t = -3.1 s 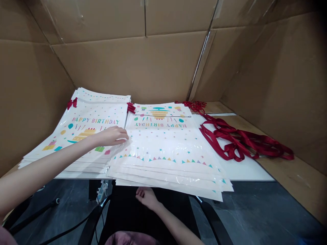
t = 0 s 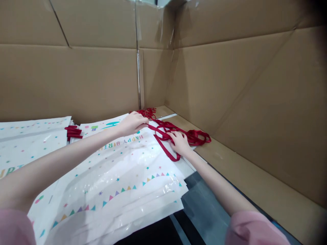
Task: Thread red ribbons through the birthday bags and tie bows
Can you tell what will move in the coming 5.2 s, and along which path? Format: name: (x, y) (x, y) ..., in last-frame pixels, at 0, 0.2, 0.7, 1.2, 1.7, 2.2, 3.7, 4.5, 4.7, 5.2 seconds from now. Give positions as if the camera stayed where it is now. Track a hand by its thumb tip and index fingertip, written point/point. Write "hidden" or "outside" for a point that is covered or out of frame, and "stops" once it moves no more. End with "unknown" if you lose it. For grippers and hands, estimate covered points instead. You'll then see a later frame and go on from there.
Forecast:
long red ribbon strand: (157, 130) (141, 126) (104, 124) (104, 151) (65, 190) (115, 154) (131, 131) (134, 143) (133, 143) (145, 154)
thin metal threading wire: (102, 129) (102, 129) (102, 129) (102, 129) (102, 129) (102, 129) (102, 129) (102, 129) (118, 131) (121, 126)
left hand: (148, 124)/(146, 126) (120, 116)/(118, 119) (10, 112)/(7, 115) (8, 143)/(13, 147) (34, 201)/(42, 188) (53, 165)/(42, 179) (47, 151)/(32, 162) (111, 145)/(105, 153) (105, 133)/(102, 136) (101, 133)/(100, 135)
right hand: (171, 141)/(168, 134) (179, 140)/(175, 136) (188, 134)/(187, 133) (152, 133)/(149, 124) (62, 211)/(59, 186) (148, 146)/(153, 150) unknown

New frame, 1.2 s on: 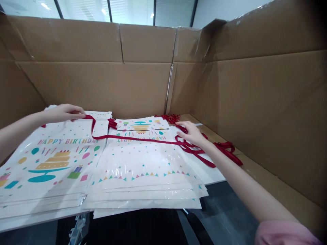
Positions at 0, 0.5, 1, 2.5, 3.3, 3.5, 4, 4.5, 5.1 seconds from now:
long red ribbon strand: (138, 139) (122, 151) (152, 139) (160, 128) (162, 137) (161, 137) (171, 148) (167, 147) (154, 154)
thin metal threading wire: (142, 130) (142, 130) (142, 130) (142, 130) (142, 130) (147, 128) (149, 124) (127, 130) (108, 167)
left hand: (92, 118)/(90, 122) (110, 150)/(110, 146) (116, 135)/(108, 143) (105, 129)/(96, 134) (144, 135)/(138, 141) (137, 127)/(133, 130) (132, 127)/(131, 128) (99, 145)/(98, 148) (63, 192)/(67, 194)
right hand: (178, 133)/(176, 125) (122, 161)/(118, 149) (177, 139)/(180, 145) unknown

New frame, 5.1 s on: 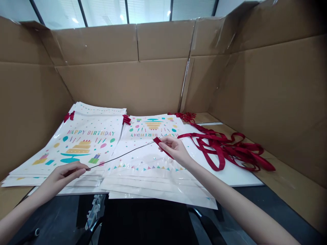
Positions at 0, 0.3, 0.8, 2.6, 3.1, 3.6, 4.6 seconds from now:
long red ribbon strand: (166, 146) (165, 148) (165, 152) hidden (219, 177) (228, 184) (226, 187)
thin metal threading wire: (123, 155) (121, 154) (123, 162) hidden (210, 161) (213, 165) (209, 166)
left hand: (86, 171)/(88, 173) (82, 173)/(84, 176) (85, 179)/(87, 183) (161, 167)/(163, 156) (163, 171)/(163, 163) (198, 166)/(196, 159) unknown

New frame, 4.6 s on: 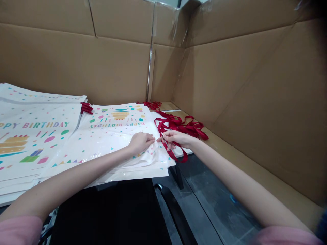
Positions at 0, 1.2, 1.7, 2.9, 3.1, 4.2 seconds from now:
thin metal threading wire: (162, 141) (160, 143) (159, 144) (157, 145) (157, 145) hidden
right hand: (161, 138)/(169, 141) (159, 142)/(165, 144) (158, 144)/(164, 146) (154, 144)/(160, 144) (154, 145)/(160, 144) (154, 147)/(160, 145)

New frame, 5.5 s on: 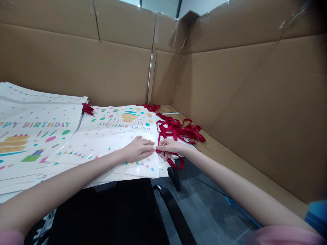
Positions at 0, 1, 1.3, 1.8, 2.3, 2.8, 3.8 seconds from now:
long red ribbon strand: (174, 162) (173, 164) (174, 164) (174, 161) (175, 159) (173, 156) (165, 148)
thin metal threading wire: hidden hidden hidden (266, 185) (247, 173) (236, 168) (218, 160)
left hand: (152, 153)/(154, 153) (152, 154)/(153, 154) (152, 154)/(154, 154) (154, 154)/(157, 145) (157, 157)/(158, 144) unknown
right hand: (153, 149)/(160, 151) (163, 161)/(170, 162) (165, 159)/(172, 158) (161, 152)/(164, 153) (159, 150)/(162, 152) (163, 156)/(170, 155) (164, 153)/(161, 148)

